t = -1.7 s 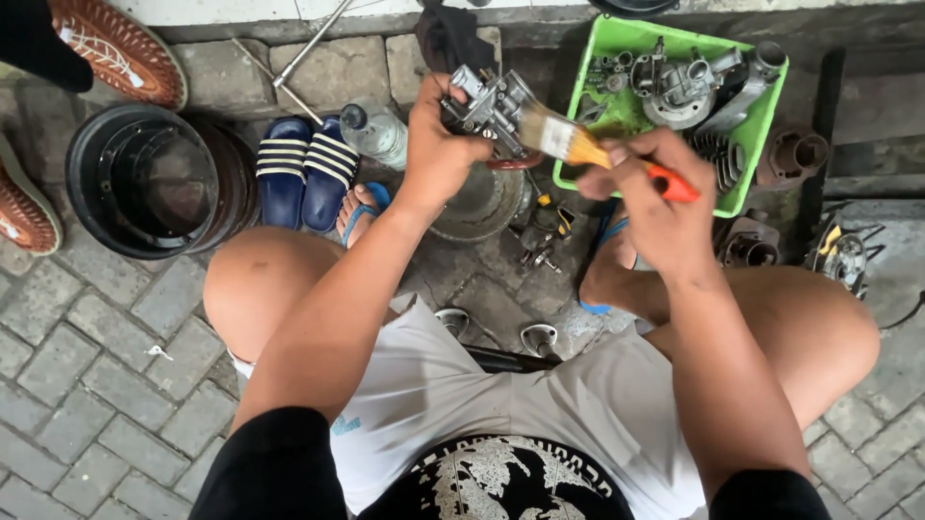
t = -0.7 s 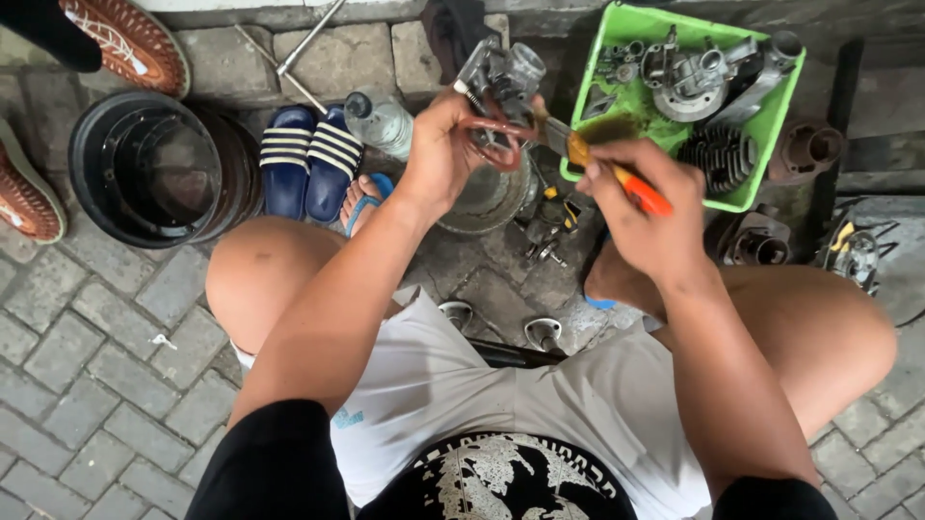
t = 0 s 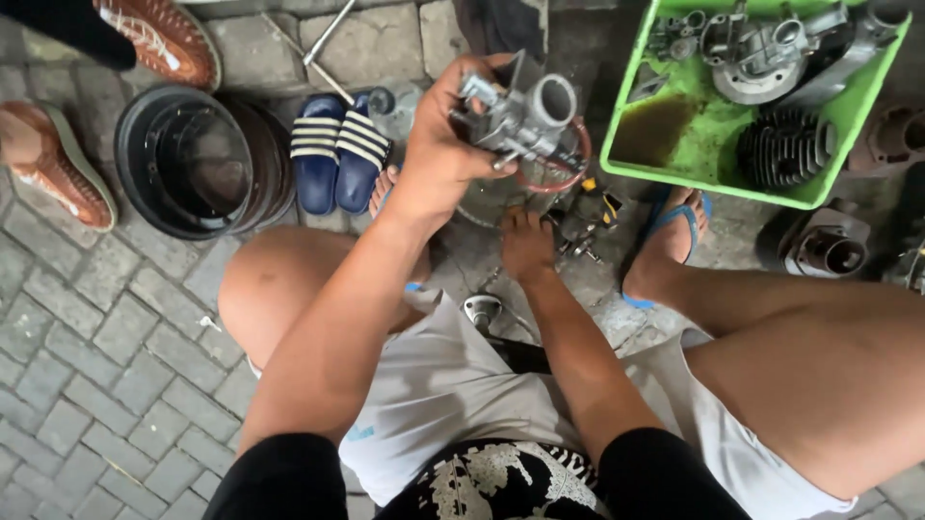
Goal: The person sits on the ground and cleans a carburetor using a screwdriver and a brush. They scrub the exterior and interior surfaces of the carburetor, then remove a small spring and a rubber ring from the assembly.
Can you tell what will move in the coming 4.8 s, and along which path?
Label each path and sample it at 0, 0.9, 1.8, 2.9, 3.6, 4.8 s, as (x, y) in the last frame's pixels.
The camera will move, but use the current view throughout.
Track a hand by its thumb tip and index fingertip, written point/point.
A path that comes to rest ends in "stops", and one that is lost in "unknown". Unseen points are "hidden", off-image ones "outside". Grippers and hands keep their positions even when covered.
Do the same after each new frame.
metal carburetor with red hose loop: (520, 116) (509, 95) (526, 105) (526, 103) (545, 92) (588, 95)
left hand: (520, 165)/(493, 99) (519, 154)/(464, 87) (532, 158)/(465, 112) (535, 159)/(466, 108) (577, 151)/(525, 43) (589, 118)/(570, 50)
right hand: (504, 235)/(510, 214) (610, 117)/(597, 109) (576, 130)/(593, 120) (584, 132)/(602, 124) (627, 109)/(631, 99) (653, 88)/(655, 54)

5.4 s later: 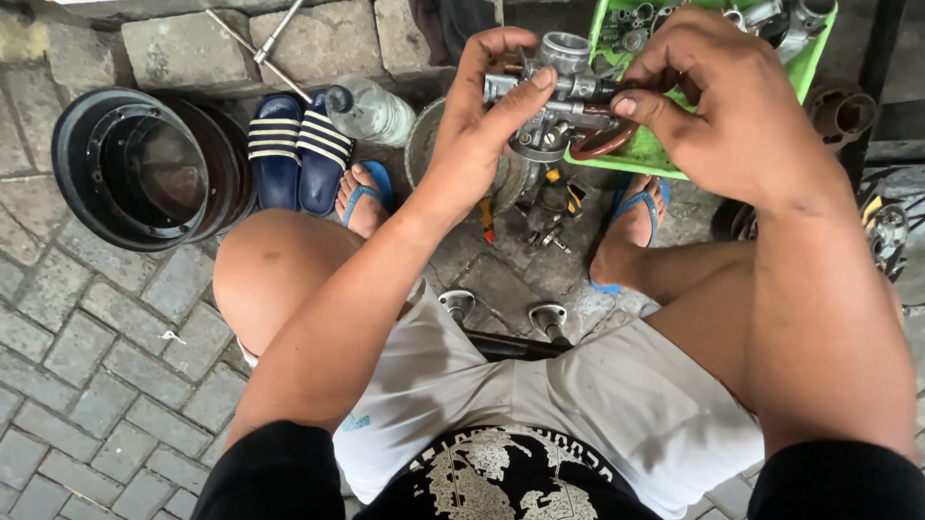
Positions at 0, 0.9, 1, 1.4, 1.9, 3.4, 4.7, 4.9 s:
metal carburetor with red hose loop: (554, 92) (546, 83) (545, 78) (538, 76) (562, 82) (540, 102) stops
left hand: (541, 85)/(536, 44) (536, 74)/(517, 44) (544, 84)/(515, 46) (542, 97)/(506, 72) (559, 142)/(508, 111) (565, 143)/(526, 83) (585, 143)/(525, 89) (584, 144)/(525, 85)
right hand: (623, 96)/(642, 84) (551, 135)/(594, 113) (553, 123)/(597, 123) (584, 102)/(609, 116) (606, 84)/(610, 120) (596, 107)/(603, 103) (603, 101)/(612, 105) (606, 99)/(612, 100)

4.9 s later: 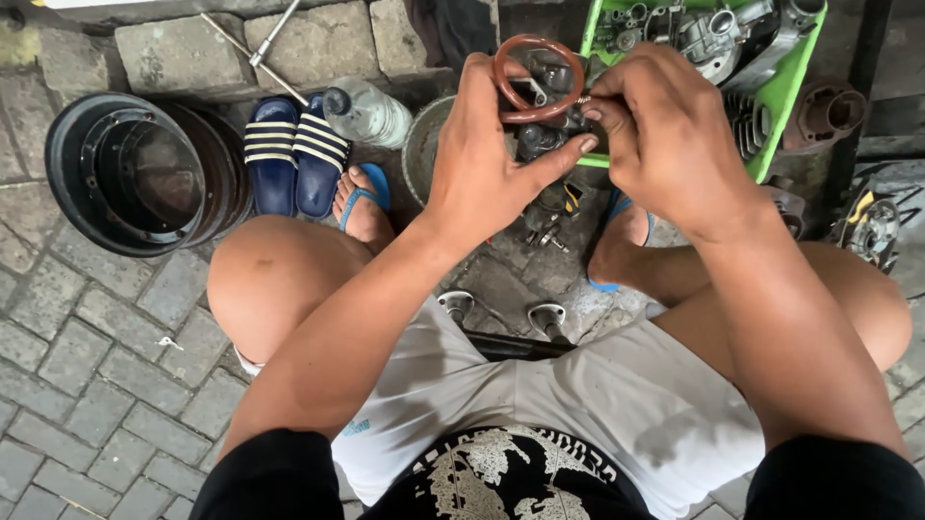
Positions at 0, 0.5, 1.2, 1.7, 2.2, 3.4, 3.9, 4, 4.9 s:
right hand: (604, 97)/(610, 98) (605, 95)/(620, 117) (591, 104)/(605, 104) (590, 99)/(621, 127) (580, 105)/(611, 115) (587, 109)/(608, 122) (588, 116)/(610, 110) (594, 107)/(613, 99) (591, 100)/(598, 95)

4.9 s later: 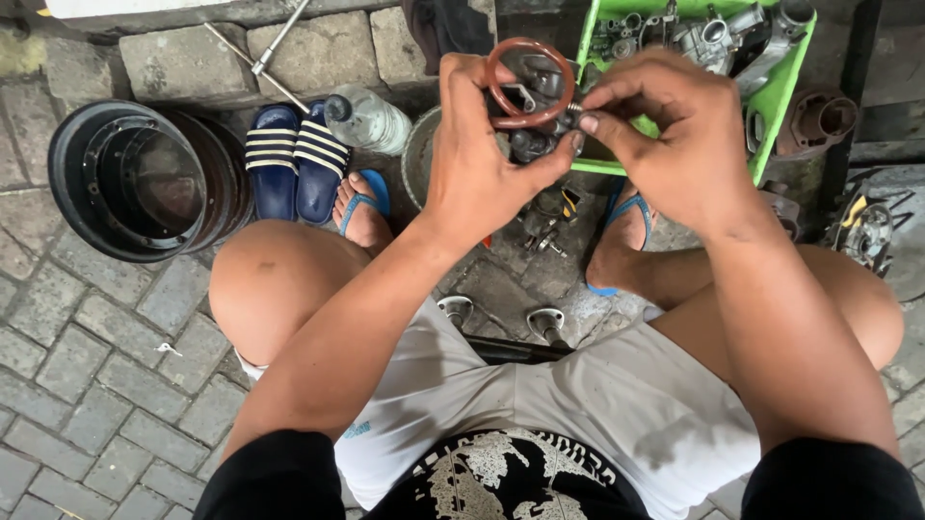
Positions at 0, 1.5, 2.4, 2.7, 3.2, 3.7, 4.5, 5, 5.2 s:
metal carburetor with red hose loop: (533, 101) (534, 103) (535, 98) (536, 102) (537, 106) (513, 104) (526, 105) stops
small screw with spring: (575, 108) (578, 110) (582, 104) (578, 110) (578, 114) (546, 108) (563, 109) (582, 101) (586, 95)
left hand: (570, 141)/(508, 85) (570, 142)/(513, 86) (570, 138)/(508, 84) (571, 145)/(511, 85) (570, 145)/(511, 87) (545, 127)/(508, 65) (553, 127)/(506, 86) (540, 119)/(495, 82) (526, 115)/(491, 77)
right hand: (586, 106)/(591, 101) (583, 120)/(595, 97) (585, 114)/(592, 101) (575, 118)/(594, 88) (579, 117)/(592, 100) (565, 116)/(566, 108) (571, 106)/(579, 102) (590, 106)/(592, 90) (603, 99)/(597, 79)

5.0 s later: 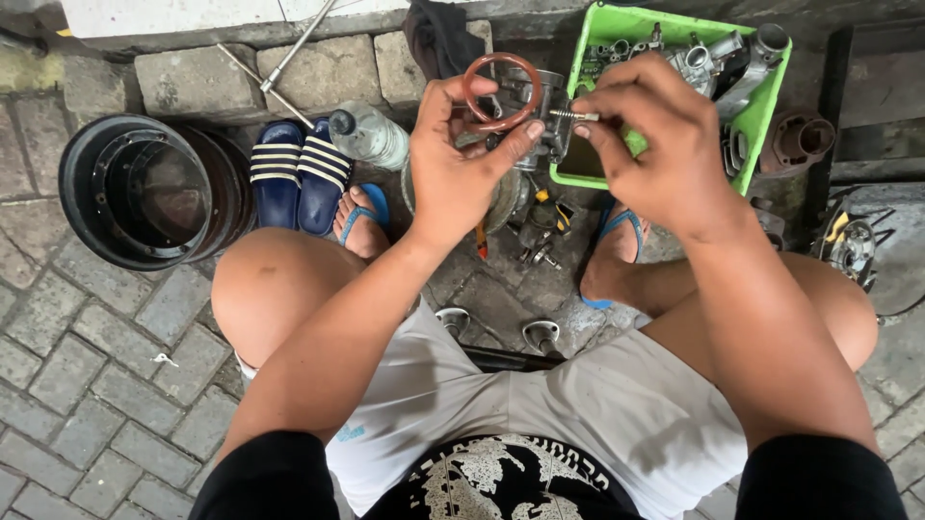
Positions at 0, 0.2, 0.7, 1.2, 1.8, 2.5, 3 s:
metal carburetor with red hose loop: (520, 113) (526, 115) (526, 124) stops
small screw with spring: (572, 114) (576, 109) (591, 94) (603, 87) (604, 80) (591, 104) (552, 116)
left hand: (534, 129)/(493, 95) (521, 126)/(489, 91) (506, 121)/(488, 92) (508, 123)/(501, 89) (503, 118)/(497, 88) (508, 122)/(495, 88) (519, 126)/(497, 97)
right hand: (580, 118)/(581, 103) (592, 112)/(586, 94) (610, 102)/(591, 79) (609, 117)/(600, 66) (619, 113)/(607, 60) (606, 112)/(594, 86) (571, 124)/(568, 108)

